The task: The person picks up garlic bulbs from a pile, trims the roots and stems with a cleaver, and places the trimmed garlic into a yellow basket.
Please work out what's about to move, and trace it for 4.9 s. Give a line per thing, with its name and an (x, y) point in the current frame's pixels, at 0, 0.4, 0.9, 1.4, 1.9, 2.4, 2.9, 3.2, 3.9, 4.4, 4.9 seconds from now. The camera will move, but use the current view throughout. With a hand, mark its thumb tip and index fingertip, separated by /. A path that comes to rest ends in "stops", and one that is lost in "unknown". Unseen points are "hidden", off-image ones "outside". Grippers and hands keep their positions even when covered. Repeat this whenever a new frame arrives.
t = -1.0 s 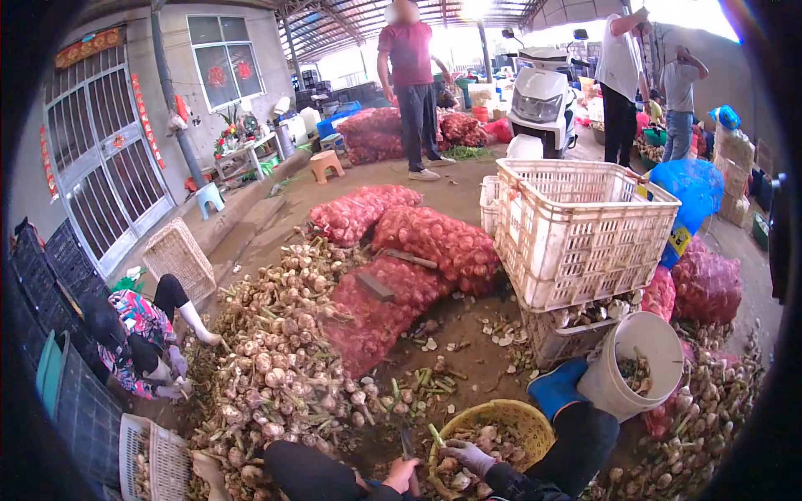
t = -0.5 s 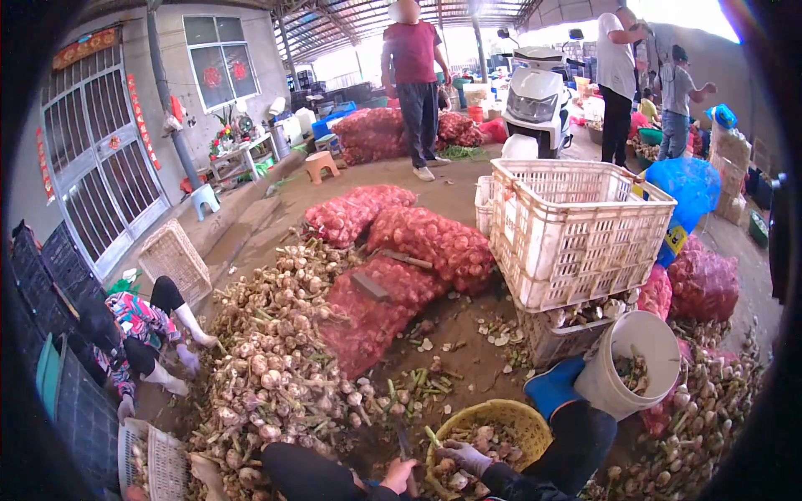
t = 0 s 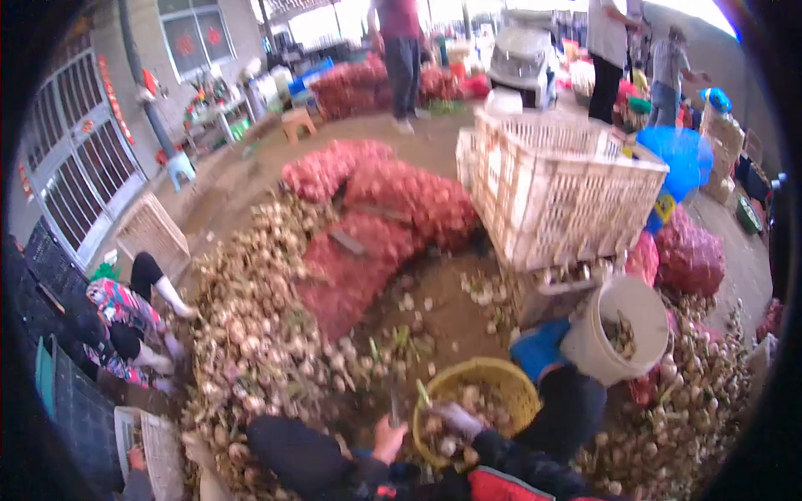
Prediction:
steel cleaver: (395, 411) (432, 407) (389, 383) (446, 419) (371, 371) (355, 372) (384, 371) (347, 351) (380, 372) (414, 390) (423, 399)
garlic bulb with green stem: (436, 417) (441, 421) (425, 408) (437, 405) (448, 388) hidden hidden hidden hidden hidden hidden
garlic bulb: hidden (380, 368) (380, 368) (380, 368) (380, 368) (380, 368) (391, 381) (397, 374) (410, 395) (420, 410) (429, 414)
left hand: (406, 424)/(402, 419) (416, 424)/(414, 415) (419, 415)/(422, 404) (420, 426)/(420, 417) (380, 386)/(372, 380) (358, 384)/(350, 377) (385, 386)/(382, 379) (351, 365)/(346, 360) (361, 401)/(355, 396) (416, 413)/(411, 403) (439, 425)/(437, 416)
right hand: (429, 418)/(420, 411) (433, 411)/(426, 410) (428, 406)/(422, 396) (429, 422)/(433, 396) (441, 404)/(455, 377) (427, 399)/(436, 382) (420, 405)/(427, 390) (419, 405)/(426, 393) (418, 412)/(421, 398) (421, 417)/(415, 406) (411, 424)/(419, 401)

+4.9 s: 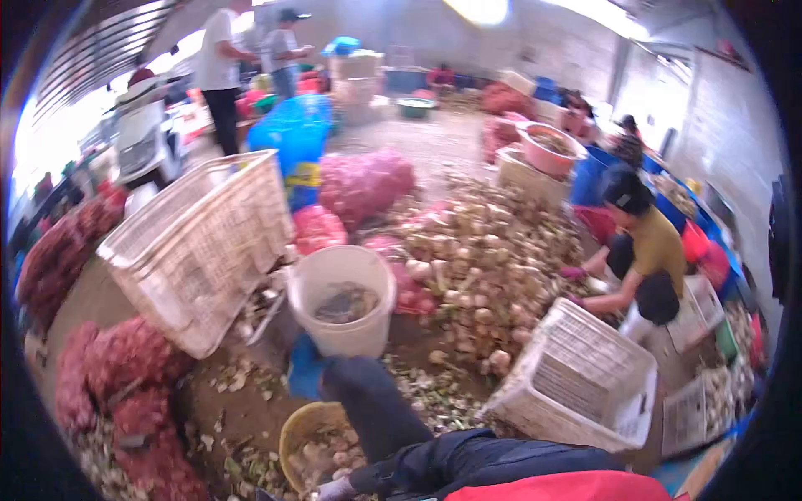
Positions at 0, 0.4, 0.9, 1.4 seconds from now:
steel cleaver: (287, 494) (297, 492) (309, 489) (320, 493)
left hand: (313, 498)/(305, 494) (318, 481)/(305, 477) outside outside
right hand: outside/(292, 495) outside/(298, 488) outside/(312, 500) outside/(296, 498)

